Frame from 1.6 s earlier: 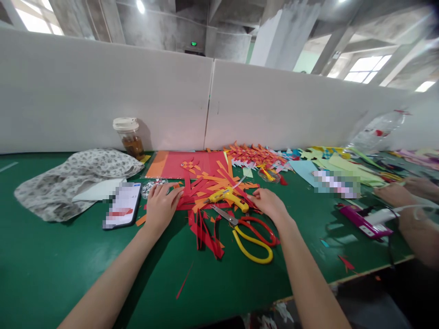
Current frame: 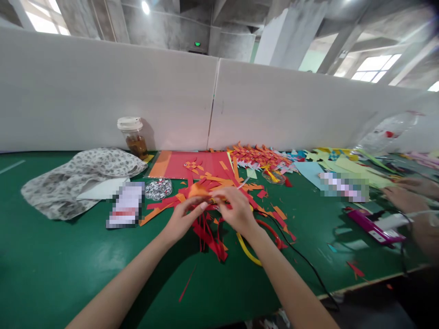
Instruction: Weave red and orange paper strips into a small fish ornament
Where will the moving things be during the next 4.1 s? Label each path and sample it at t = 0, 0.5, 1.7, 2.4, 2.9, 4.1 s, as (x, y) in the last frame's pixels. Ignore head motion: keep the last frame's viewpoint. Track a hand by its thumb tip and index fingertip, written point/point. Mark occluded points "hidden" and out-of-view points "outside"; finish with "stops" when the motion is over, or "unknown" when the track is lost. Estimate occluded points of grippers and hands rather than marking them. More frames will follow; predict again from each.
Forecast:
orange paper strip: (198, 192) (178, 196) (174, 184) (195, 209) (194, 215) (201, 203)
red paper strip: hidden hidden hidden hidden (197, 198) (230, 189)
left hand: (205, 204)/(209, 200) (179, 186)/(183, 188) (184, 191)/(182, 191) (201, 206)/(195, 181) (182, 195)/(189, 192) (187, 187)/(192, 193)
right hand: (220, 197)/(214, 196) (250, 188)/(250, 186) (277, 181)/(282, 182) (224, 194)/(231, 198) (219, 201)/(224, 195) (212, 213)/(212, 208)

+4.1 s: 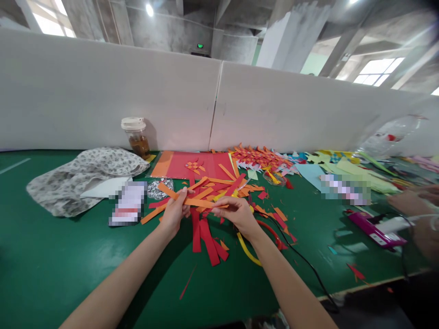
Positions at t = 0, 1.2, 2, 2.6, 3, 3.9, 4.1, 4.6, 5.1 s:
orange paper strip: (202, 203) (214, 204) (210, 217) (211, 216) (210, 216) (210, 216) (213, 212) (222, 202) (215, 199)
orange paper strip: (169, 192) (186, 205) stops
left hand: (189, 187)/(194, 193) (218, 218)/(217, 206) (216, 210)/(211, 212) (215, 210)/(210, 213) (215, 210)/(210, 213) (215, 211)/(210, 213) (216, 213)/(211, 212) (216, 217)/(215, 203) (203, 202)/(203, 200)
right hand: (213, 212)/(213, 207) (212, 203)/(218, 198) (217, 200)/(222, 191) (217, 200)/(221, 190) (217, 200)/(220, 190) (219, 199)/(222, 191) (222, 196)/(226, 191) (235, 188)/(240, 189) (233, 190)/(238, 186)

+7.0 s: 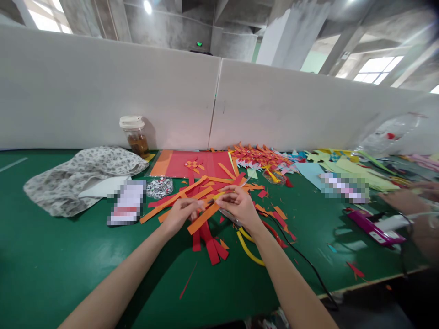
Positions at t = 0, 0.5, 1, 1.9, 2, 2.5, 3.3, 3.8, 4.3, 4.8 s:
orange paper strip: (204, 218) (206, 217) (210, 214) (215, 210) (215, 210) (214, 209) (215, 209) (215, 209) (215, 217) (215, 214)
left hand: (204, 201)/(204, 212) (210, 209)/(207, 214) (213, 211)/(210, 214) (215, 213)/(213, 214) (215, 213)/(212, 214) (214, 212)/(211, 212) (214, 213)/(213, 212) (214, 212)/(208, 206) (215, 220)/(220, 205) (216, 220)/(219, 203)
right hand: (217, 202)/(222, 192) (219, 198)/(224, 188) (220, 197)/(227, 187) (225, 191)/(234, 184) (226, 191)/(234, 184) (226, 191)/(234, 184) (226, 190)/(234, 185) (225, 192)/(234, 186) (221, 195)/(229, 188) (225, 192)/(232, 186)

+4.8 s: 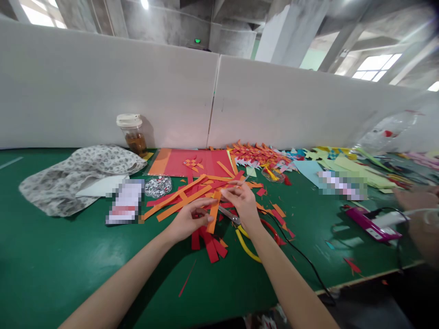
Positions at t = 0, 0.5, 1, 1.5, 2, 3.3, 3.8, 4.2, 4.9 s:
yellow hot glue gun: hidden (234, 195) (234, 195) (234, 195) (234, 195) (234, 195) (233, 192) (239, 184) (264, 168)
orange paper strip: (214, 213) (217, 220) (213, 236) stops
orange paper strip: (185, 203) (195, 195) (196, 195) (197, 193) (218, 200) (202, 196) (195, 193) stops
left hand: (214, 218)/(217, 202) (188, 191)/(189, 191) (190, 201)/(184, 202) (186, 199)/(185, 197) (197, 203)/(202, 201) (205, 201)/(202, 203) (195, 193)/(193, 195) stops
right hand: (224, 190)/(231, 184) (221, 198)/(226, 188) (215, 198)/(218, 198) (205, 216)/(206, 216) (207, 205)/(205, 196) (207, 208)/(212, 211) (241, 201)/(235, 186) (246, 193)/(246, 180) (267, 180)/(272, 173)

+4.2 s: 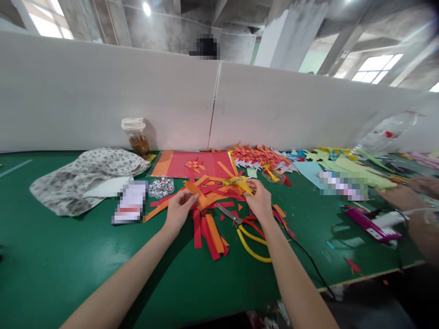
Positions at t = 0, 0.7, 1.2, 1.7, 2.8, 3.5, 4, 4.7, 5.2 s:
yellow hot glue gun: (239, 185) (264, 169) (276, 143) (256, 136) (264, 185) (268, 188) stops
orange paper strip: (198, 194) (197, 194) (196, 194) (195, 194) (197, 194) (209, 205) (211, 199) (214, 197) (215, 196)
left hand: (198, 195)/(196, 195) (198, 195)/(196, 195) (198, 195)/(195, 196) (197, 195)/(195, 197) (198, 195)/(195, 197) (208, 204)/(202, 198) (209, 205)/(206, 199) stops
right hand: (246, 193)/(246, 181) (267, 181)/(271, 174) (282, 157)/(285, 147) (268, 155)/(267, 138) (269, 192)/(268, 187) (204, 197)/(205, 195) (212, 191)/(214, 196) (219, 186)/(222, 188) (223, 185)/(223, 186)

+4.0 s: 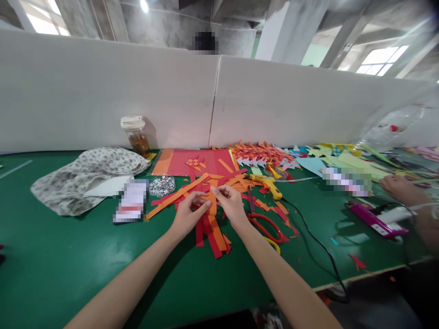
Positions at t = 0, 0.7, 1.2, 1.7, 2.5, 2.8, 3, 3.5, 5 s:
orange paper strip: (213, 197) (215, 195) (217, 194) (217, 194) (217, 193) (217, 193) (218, 193) (218, 192) (223, 192)
left hand: (210, 203)/(208, 197) (210, 203)/(207, 196) (211, 205)/(207, 195) (210, 204)/(206, 196) (209, 202)/(206, 197) (208, 202)/(208, 198) (209, 203)/(208, 201) (209, 202)/(209, 200) (193, 193)/(195, 190)
right hand: (213, 188)/(215, 194) (221, 184)/(223, 185) (224, 183)/(225, 183) (228, 180)/(226, 183) (229, 179)/(228, 182) (230, 180)/(229, 181) (230, 180)/(229, 181) (230, 180)/(229, 181) (235, 178)/(235, 182)

